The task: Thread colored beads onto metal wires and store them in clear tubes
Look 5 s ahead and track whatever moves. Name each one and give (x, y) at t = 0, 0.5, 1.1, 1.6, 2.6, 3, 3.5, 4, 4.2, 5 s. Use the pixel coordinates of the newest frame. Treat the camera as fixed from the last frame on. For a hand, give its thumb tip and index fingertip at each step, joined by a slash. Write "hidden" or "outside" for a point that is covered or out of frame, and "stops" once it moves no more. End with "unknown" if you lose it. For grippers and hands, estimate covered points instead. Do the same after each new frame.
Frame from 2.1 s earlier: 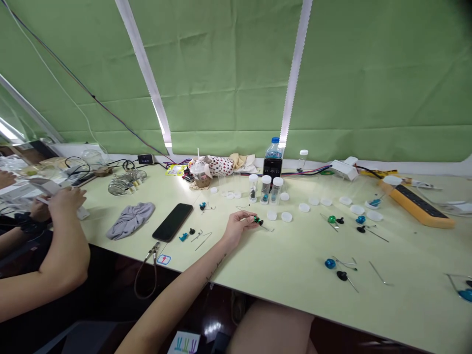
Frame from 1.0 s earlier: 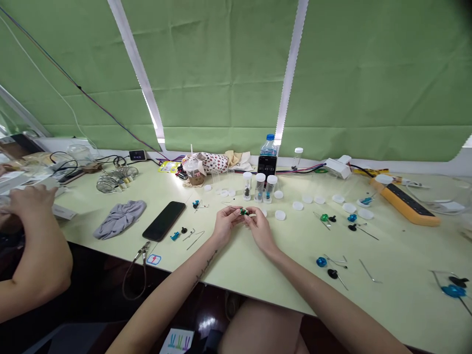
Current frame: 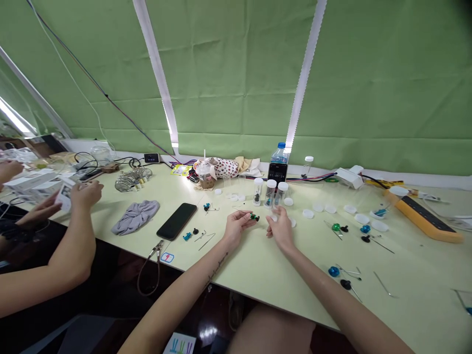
right hand: (268, 216)/(275, 206) (269, 216)/(276, 207) (261, 224)/(262, 219) (262, 222)/(259, 221) (260, 224)/(262, 219) (261, 223)/(259, 222) (261, 223)/(260, 225) (261, 224)/(262, 223) (262, 221)/(258, 223) (263, 221)/(258, 222)

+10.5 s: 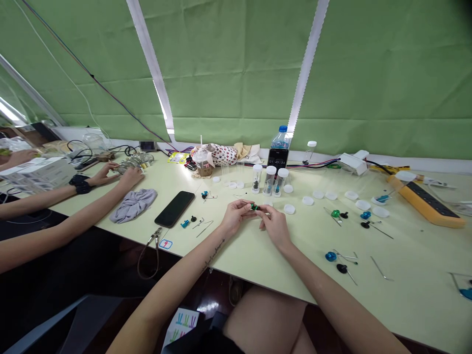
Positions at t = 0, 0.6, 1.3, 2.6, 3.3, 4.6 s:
right hand: (259, 211)/(256, 209) (259, 210)/(256, 208) (259, 210)/(256, 205) (258, 211)/(258, 207) (259, 210)/(259, 209) (270, 204)/(263, 202)

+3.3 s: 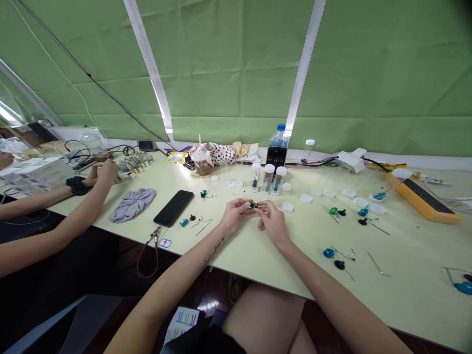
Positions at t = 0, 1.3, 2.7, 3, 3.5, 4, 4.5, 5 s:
green and black bead piece on a thin wire: (254, 205) (249, 207) (267, 206) (275, 198) (279, 184) (273, 186) (271, 194) (271, 192)
left hand: (250, 203)/(252, 202) (248, 199)/(254, 203) (257, 194)/(258, 189) (273, 199)/(271, 187) (274, 204)/(273, 192) stops
right hand: (257, 208)/(257, 207) (268, 202)/(261, 201) (283, 190)/(279, 194) (298, 186)/(294, 190) (294, 172)/(290, 175) (288, 181)/(281, 181) (287, 183)/(281, 184) (288, 182)/(282, 185)

